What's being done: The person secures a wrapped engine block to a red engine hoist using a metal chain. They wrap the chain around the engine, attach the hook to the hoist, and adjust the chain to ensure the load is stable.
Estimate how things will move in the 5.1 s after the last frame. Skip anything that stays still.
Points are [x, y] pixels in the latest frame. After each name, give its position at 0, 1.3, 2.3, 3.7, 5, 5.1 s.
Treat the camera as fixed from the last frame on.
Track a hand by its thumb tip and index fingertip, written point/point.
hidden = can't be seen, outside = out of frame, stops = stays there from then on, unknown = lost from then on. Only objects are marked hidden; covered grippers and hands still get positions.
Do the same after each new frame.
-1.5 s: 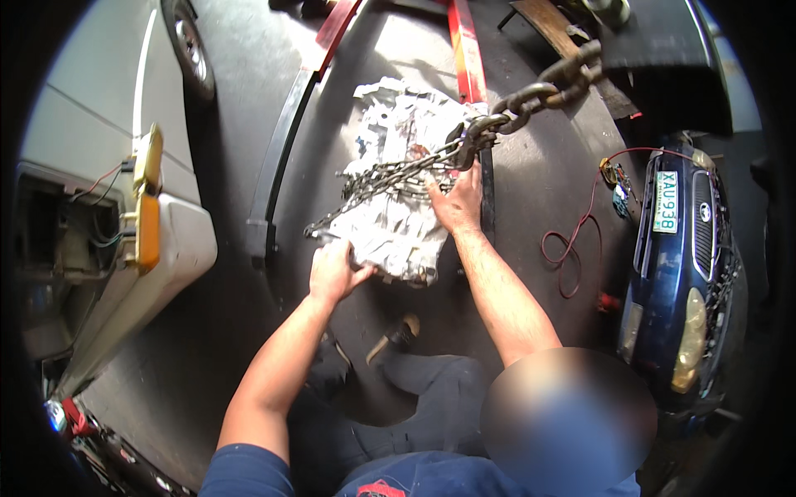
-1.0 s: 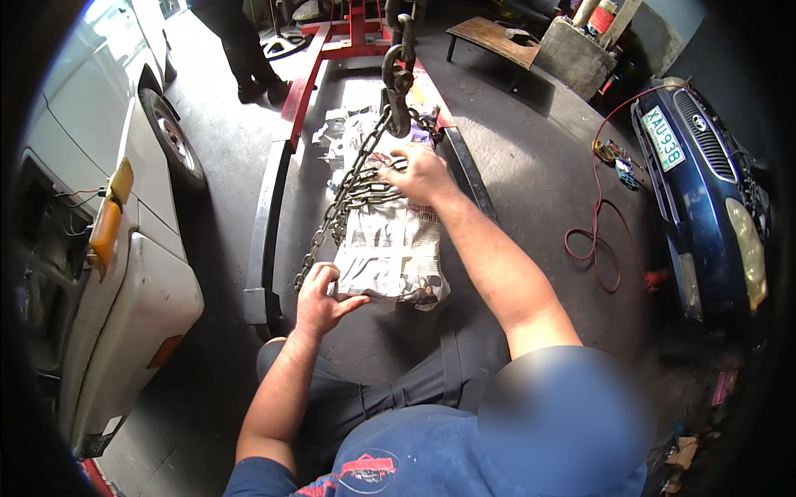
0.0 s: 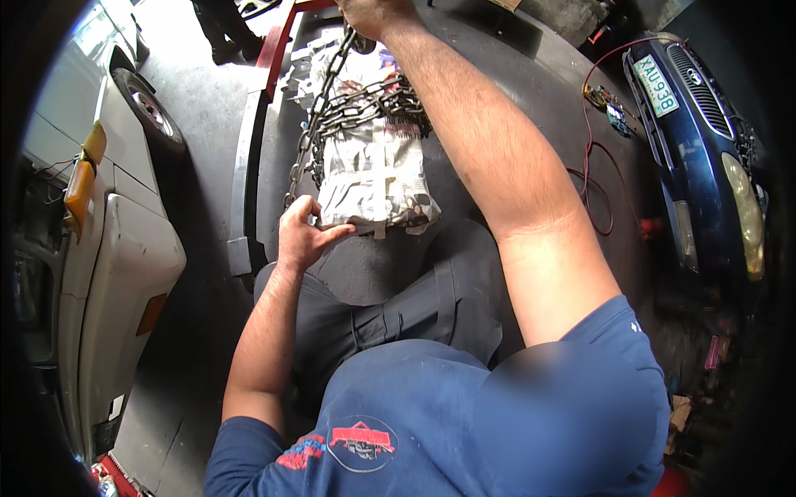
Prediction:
paper-wrapped engine block: [368, 143] [366, 140] [367, 134] [371, 135] [368, 130] [367, 127]
hoist hook on thick chain: [362, 32] outside [365, 13] stops
left hand: [353, 231]/[313, 220] [318, 247]/[321, 208] [328, 231]/[314, 212] [316, 235]/[300, 219] stops
right hand: outside [344, 11]/[354, 0] [386, 136]/[431, 102] [379, 143]/[425, 110] [382, 141]/[429, 108] [385, 135]/[432, 101]

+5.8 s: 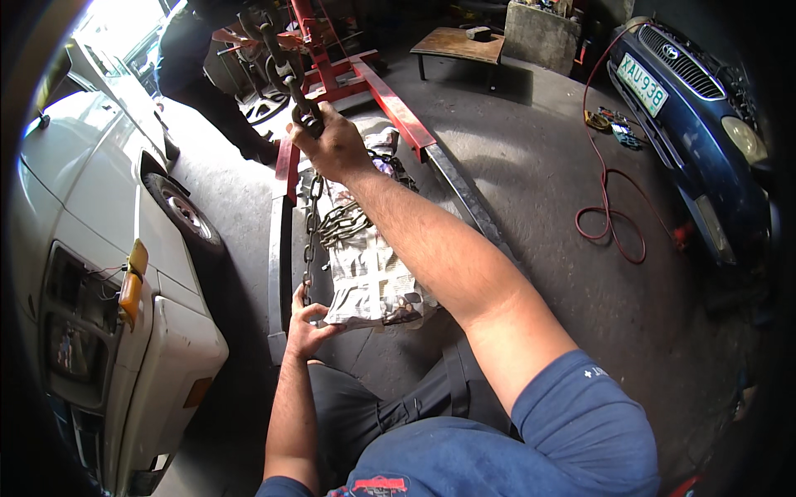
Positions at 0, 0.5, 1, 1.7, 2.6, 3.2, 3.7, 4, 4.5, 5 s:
paper-wrapped engine block: [367, 236] [368, 239] [366, 244] [373, 249] stops
long metal sling chain: [342, 221] [343, 224] [343, 229] [351, 240] [347, 242] [348, 240] [346, 240] stops
hoist hook on thick chain: [308, 121] [311, 122] [315, 135] [321, 152] [326, 168] [333, 171] [330, 171] [329, 171] [330, 173] [329, 179]
left hand: [341, 331]/[331, 314] [342, 331]/[332, 314] [346, 329]/[335, 314] [355, 331]/[343, 317] [350, 331]/[341, 317] [330, 250]/[322, 234] [324, 214]/[329, 231] [324, 216]/[330, 232] [327, 217]/[334, 235] [313, 213]/[321, 228]
right hand: [288, 127]/[305, 127] [290, 129]/[303, 130] [294, 143]/[309, 141] [301, 158]/[319, 156] [331, 191]/[341, 184] [338, 191]/[348, 188] [336, 193]/[345, 187] [336, 193]/[345, 187] [336, 195]/[345, 191] [334, 203]/[345, 199]

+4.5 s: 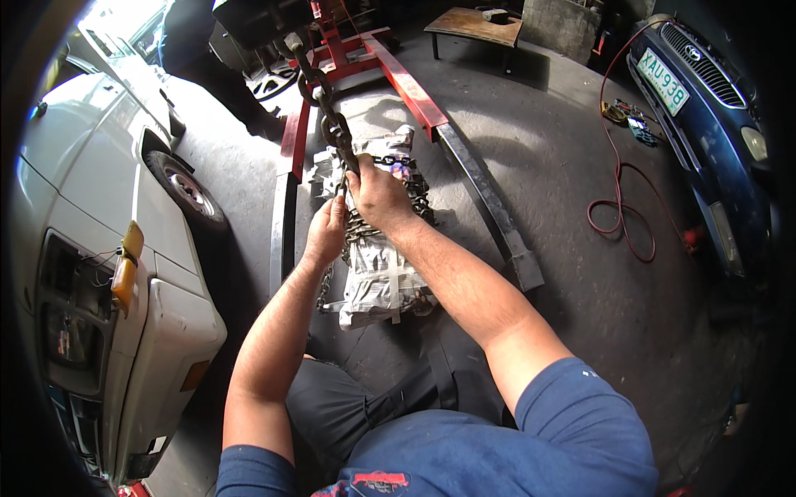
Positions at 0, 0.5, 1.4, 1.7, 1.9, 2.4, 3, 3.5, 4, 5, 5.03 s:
hoist hook on thick chain: [345, 149] [343, 156] [342, 167] [344, 168] [343, 164] [348, 171] [360, 171] [354, 177] [336, 189] [353, 190] [353, 191]
left hand: [339, 197]/[346, 216] [323, 192]/[332, 209] [323, 189]/[328, 206] [327, 185]/[333, 199] [331, 186]/[339, 198] [324, 183]/[343, 197] [330, 181]/[343, 181] [326, 184]/[335, 189] [322, 179]/[324, 180] [325, 218]/[330, 215] [324, 216]/[327, 211]
right hand: [350, 174]/[359, 169] [348, 182]/[359, 178] [342, 192]/[355, 189] [343, 194]/[357, 189] [340, 188]/[355, 185] [344, 193]/[353, 190] [358, 197]/[367, 191] [362, 202]/[375, 198] [340, 221]/[358, 205] [360, 217]/[376, 208] [359, 217]/[374, 208]

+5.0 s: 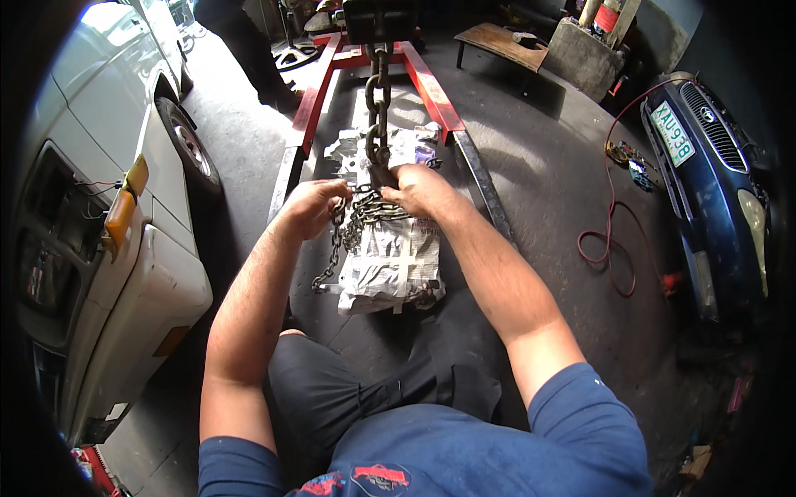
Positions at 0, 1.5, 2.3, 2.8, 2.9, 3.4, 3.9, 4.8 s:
long metal sling chain: [373, 209] [412, 183] [408, 190] [404, 197] [406, 196] [409, 198] [421, 199] [415, 196]
hoist hook on thick chain: [379, 169] [355, 164] [356, 173] [347, 158] [352, 157] [353, 153] [360, 155] [363, 161]
left hand: [346, 187]/[349, 184] [346, 169]/[337, 152] [346, 179]/[355, 175] [365, 168]/[353, 170] [368, 166]/[357, 166] [371, 170]/[364, 167] [381, 167]/[377, 163] [387, 169]/[375, 163]
right hand: [382, 195]/[395, 190] [354, 188]/[355, 181] [351, 197]/[361, 191] [386, 233]/[391, 209] [382, 248]/[386, 220] [370, 258]/[374, 229] stops

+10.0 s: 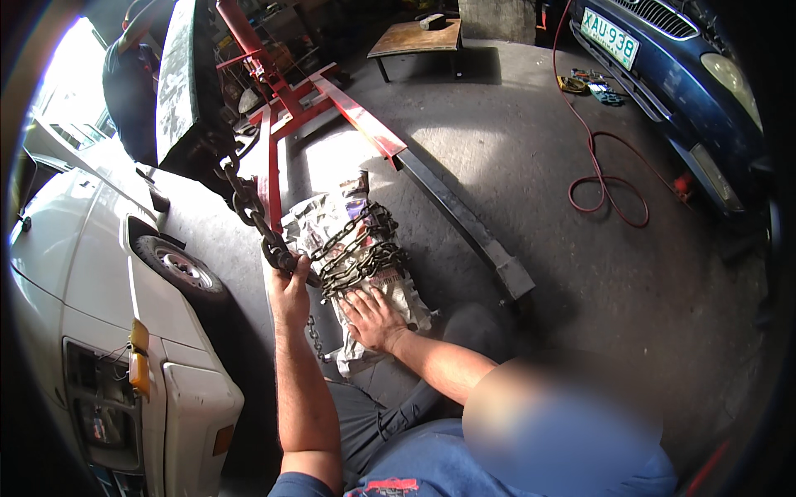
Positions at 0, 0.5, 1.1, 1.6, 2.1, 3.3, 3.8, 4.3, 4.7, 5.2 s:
hoist hook on thick chain: [282, 257] [279, 257] [277, 254] [272, 251] [270, 248] [268, 239] [271, 235] stops
left hand: [302, 259]/[297, 256] [301, 258]/[295, 255] [297, 254]/[295, 254] [292, 250]/[290, 250] [290, 246]/[287, 246] [291, 241]/[291, 233] [301, 240]/[288, 227] [352, 327]/[344, 319] [353, 326]/[342, 316] [342, 324]/[335, 316]
right hand: [349, 327]/[342, 299] [349, 326]/[343, 299] [349, 326]/[343, 299] [348, 326]/[343, 299] [349, 325]/[343, 298] [351, 323]/[346, 297] [350, 320]/[345, 293] [351, 318]/[348, 293] [418, 262]/[419, 276] [396, 275]/[392, 295]

